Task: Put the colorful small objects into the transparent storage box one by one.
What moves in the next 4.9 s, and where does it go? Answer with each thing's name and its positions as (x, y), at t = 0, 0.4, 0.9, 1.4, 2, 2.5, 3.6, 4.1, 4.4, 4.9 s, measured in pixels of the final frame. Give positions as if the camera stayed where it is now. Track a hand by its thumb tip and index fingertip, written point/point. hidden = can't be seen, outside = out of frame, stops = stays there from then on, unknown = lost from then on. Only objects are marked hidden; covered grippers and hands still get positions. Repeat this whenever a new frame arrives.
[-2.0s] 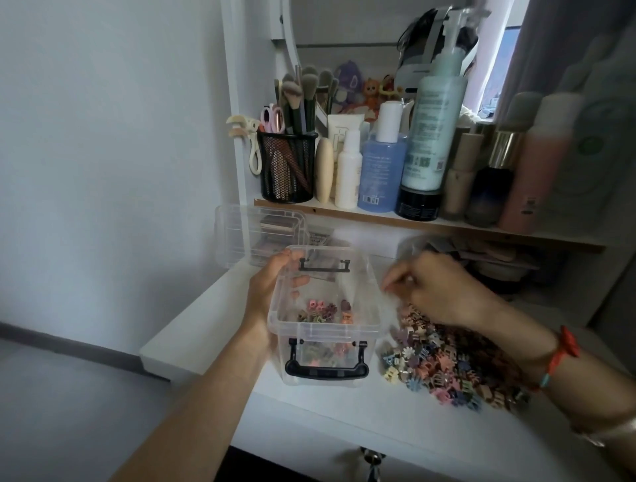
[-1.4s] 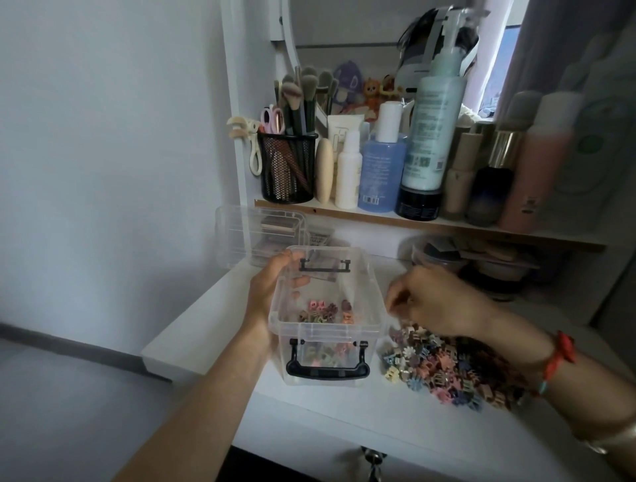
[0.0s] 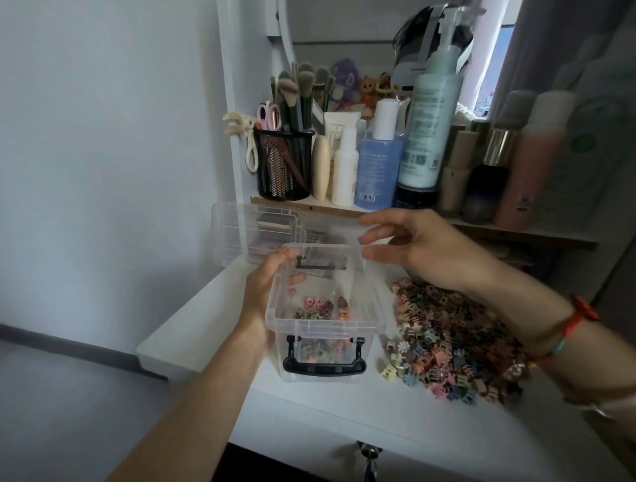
cream mini hair clip: hidden hidden (388, 338) (346, 250) hidden hidden hidden hidden hidden hidden
right hand: (359, 249)/(351, 229) (376, 295)/(366, 298) (383, 336)/(367, 334) (365, 241)/(352, 219) (363, 241)/(360, 233) (375, 361)/(365, 358) (384, 360)/(375, 354) (376, 273)/(361, 255) (397, 348)/(382, 348) (381, 313)/(377, 313)

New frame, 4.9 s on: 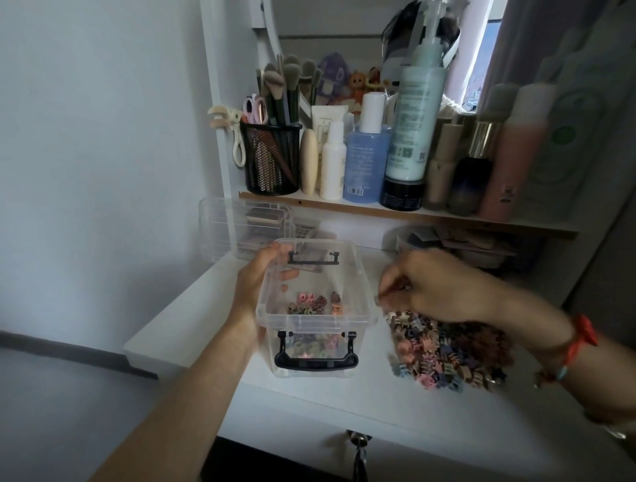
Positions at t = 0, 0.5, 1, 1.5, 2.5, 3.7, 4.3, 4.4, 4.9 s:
left hand: (276, 241)/(292, 247) (278, 241)/(294, 247) (277, 241)/(294, 247) (278, 242)/(293, 248) (286, 239)/(295, 248) (292, 236)/(307, 244) (287, 236)/(300, 242) stops
right hand: (369, 305)/(366, 305) (326, 254)/(331, 262) (330, 232)/(325, 235) (382, 308)/(376, 315) (358, 240)/(351, 229) (380, 267)/(375, 271) (383, 272)/(373, 277) (370, 257)/(361, 255) (381, 266)/(376, 269)

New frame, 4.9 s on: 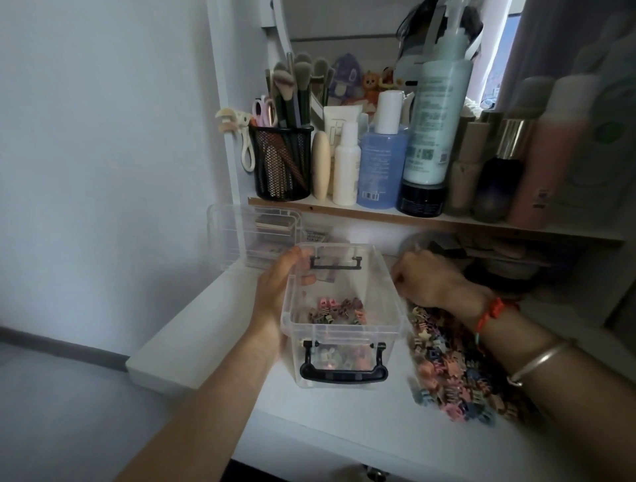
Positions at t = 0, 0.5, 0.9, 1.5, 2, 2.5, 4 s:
right hand: (398, 276)/(392, 278) (392, 262)/(392, 273) (407, 291)/(397, 285) (367, 247)/(363, 243) (404, 266)/(395, 268) (378, 295)/(378, 297) (402, 310)/(397, 308)

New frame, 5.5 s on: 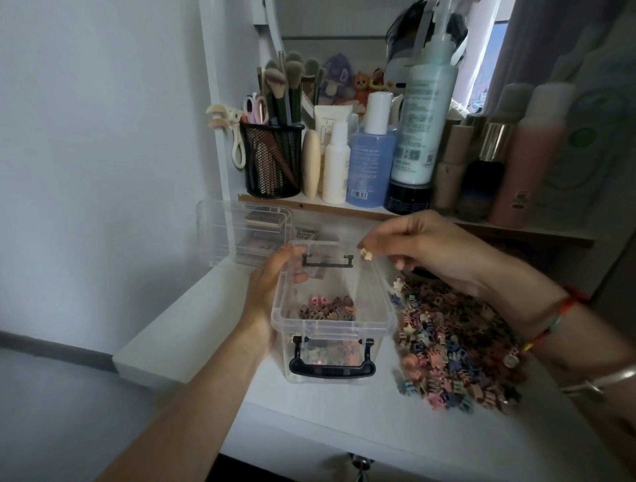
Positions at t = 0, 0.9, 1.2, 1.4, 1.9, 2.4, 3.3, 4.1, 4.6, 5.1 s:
cream star hair clip: (399, 284) (397, 281) (397, 280) (372, 243) hidden hidden hidden hidden hidden hidden
right hand: (357, 245)/(352, 250) (395, 275)/(387, 277) (393, 274)/(385, 276) (370, 241)/(365, 241) (396, 273)/(387, 275) (380, 255)/(372, 252) (392, 295)/(383, 294) (384, 316)/(379, 317) (382, 325)/(377, 324) (384, 322)/(380, 320)

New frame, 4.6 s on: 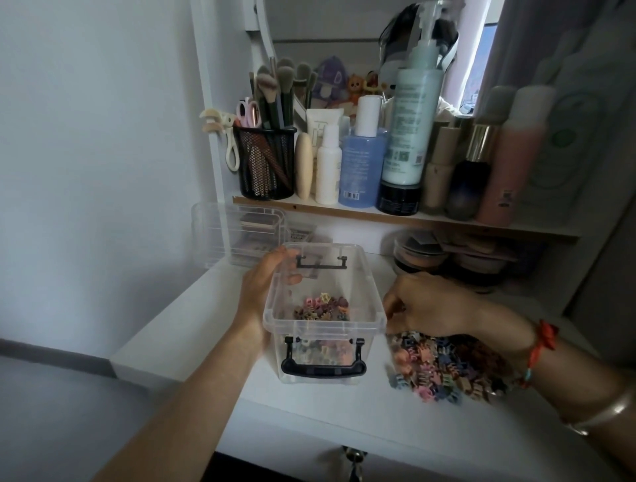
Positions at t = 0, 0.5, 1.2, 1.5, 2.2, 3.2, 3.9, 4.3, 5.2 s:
right hand: (375, 322)/(371, 322) (376, 319)/(372, 317) (371, 303)/(364, 300) (368, 266)/(363, 266) (375, 285)/(369, 285) (377, 301)/(374, 300) (388, 297)/(377, 299) (350, 228)/(349, 230) (379, 300)/(371, 298)

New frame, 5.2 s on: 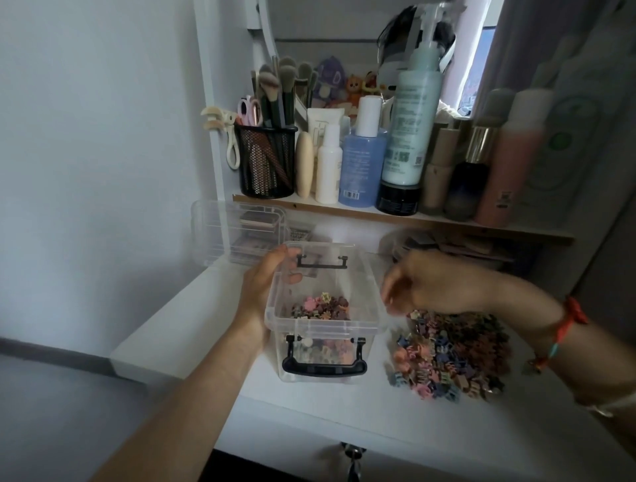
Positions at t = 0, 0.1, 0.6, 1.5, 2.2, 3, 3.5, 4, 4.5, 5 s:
peach flower hair clip: (400, 355) (400, 355) (400, 355) (400, 355) hidden hidden hidden (374, 265) hidden hidden
left hand: (285, 243)/(300, 251) (283, 242)/(300, 252) (283, 243)/(301, 252) (285, 243)/(301, 253) (292, 245)/(302, 255) (294, 248)/(303, 256) (294, 250)/(302, 255) (293, 248)/(301, 256) (286, 249)/(299, 257) (291, 254)/(301, 255)
right hand: (378, 299)/(370, 297) (384, 332)/(376, 328) (384, 318)/(378, 322) (399, 322)/(386, 322) (386, 353)/(377, 351) (386, 366)/(376, 363) (395, 334)/(378, 335) (369, 259)/(362, 261) (412, 353)/(398, 353) (382, 289)/(372, 282)

